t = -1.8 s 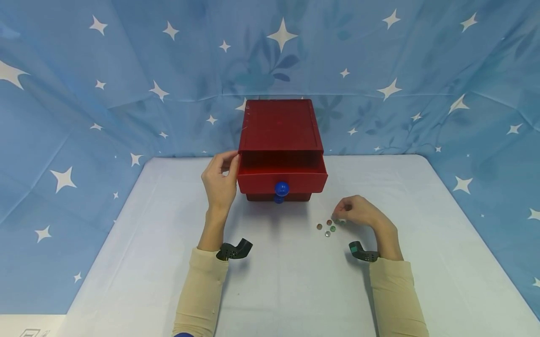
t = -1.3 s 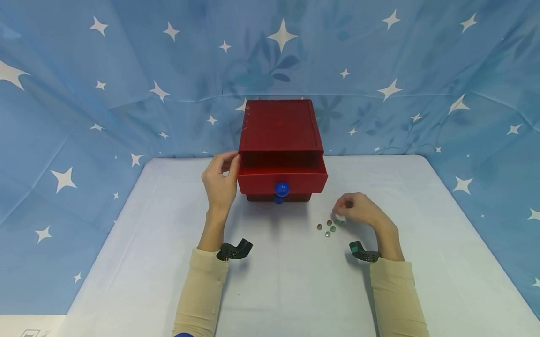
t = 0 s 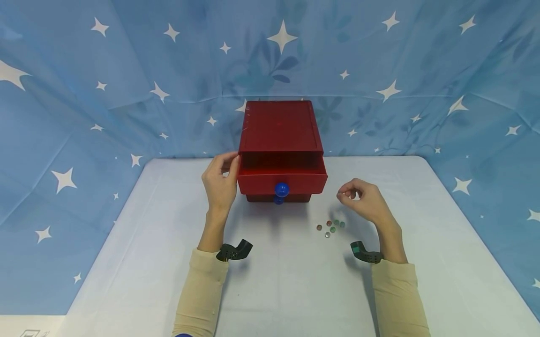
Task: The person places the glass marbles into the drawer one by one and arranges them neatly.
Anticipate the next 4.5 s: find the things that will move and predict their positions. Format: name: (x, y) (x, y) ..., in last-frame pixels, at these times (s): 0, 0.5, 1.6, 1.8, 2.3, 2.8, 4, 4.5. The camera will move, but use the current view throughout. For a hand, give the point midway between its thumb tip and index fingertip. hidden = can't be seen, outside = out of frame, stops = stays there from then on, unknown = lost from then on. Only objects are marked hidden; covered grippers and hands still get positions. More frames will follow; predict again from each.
blue glass marble: (339, 195) (341, 191) (343, 184) (343, 182) (344, 179) (341, 175) (327, 170) hidden
right hand: (345, 195) (347, 191) (348, 185) (348, 184) (349, 182) (346, 177) (332, 172) (329, 171)

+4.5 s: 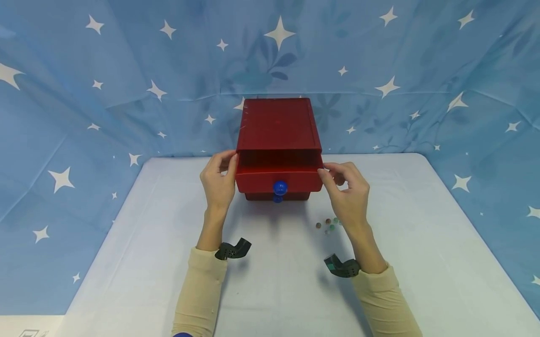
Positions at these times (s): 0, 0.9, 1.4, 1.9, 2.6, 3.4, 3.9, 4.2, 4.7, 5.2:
right hand: (327, 168) (331, 168) (336, 167) (339, 166) (341, 166) (343, 166) (347, 166) (349, 168) (344, 174) (337, 179)

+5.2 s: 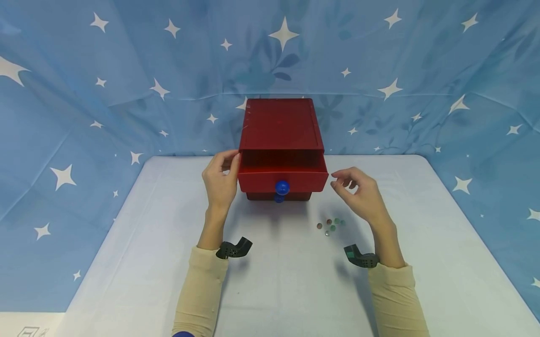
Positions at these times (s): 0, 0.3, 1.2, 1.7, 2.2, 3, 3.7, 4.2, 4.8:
right hand: (339, 180) (336, 183) (329, 193) (327, 199) (325, 204) (323, 213) (322, 221) (321, 223) (324, 226)

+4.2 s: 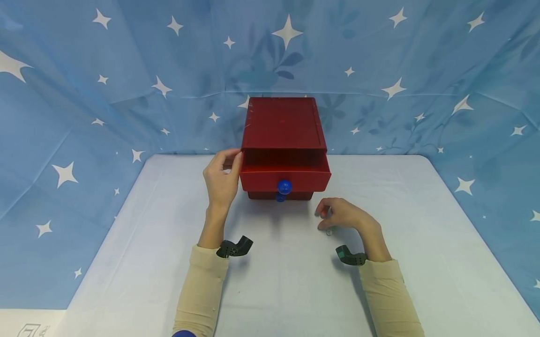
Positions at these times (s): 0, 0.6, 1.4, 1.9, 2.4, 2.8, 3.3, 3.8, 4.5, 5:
brown glass marble: hidden (321, 225) (321, 219) (324, 211) (327, 204) (329, 201) (331, 198) (331, 197) (334, 193) (339, 189)
right hand: (323, 223) (325, 226) (326, 219) (329, 212) (332, 206) (333, 203) (336, 200) (336, 199) (339, 194) (345, 189)

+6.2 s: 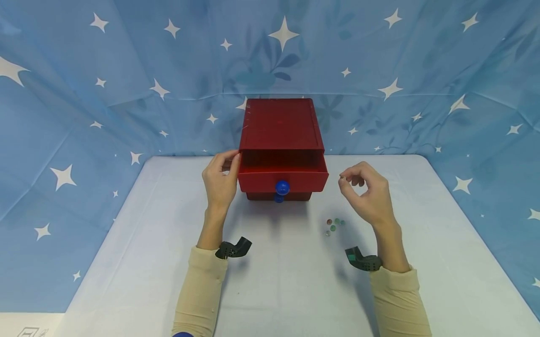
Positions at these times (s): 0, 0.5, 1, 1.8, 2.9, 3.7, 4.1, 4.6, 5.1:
brown glass marble: (343, 178) (340, 172) (334, 168) hidden hidden hidden hidden hidden hidden
right hand: (347, 179) (343, 173) (338, 170) (328, 168) (334, 167) (346, 164) (347, 164) (349, 166) (342, 174)

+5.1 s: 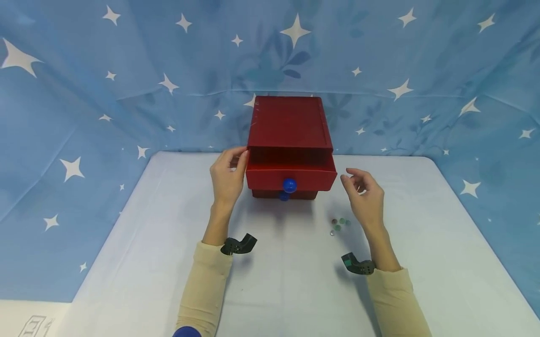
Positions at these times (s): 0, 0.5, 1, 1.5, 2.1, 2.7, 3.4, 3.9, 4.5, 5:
right hand: (350, 174) (348, 189) (344, 201) (340, 207) (339, 214) (337, 220) (338, 222) (338, 221) stops

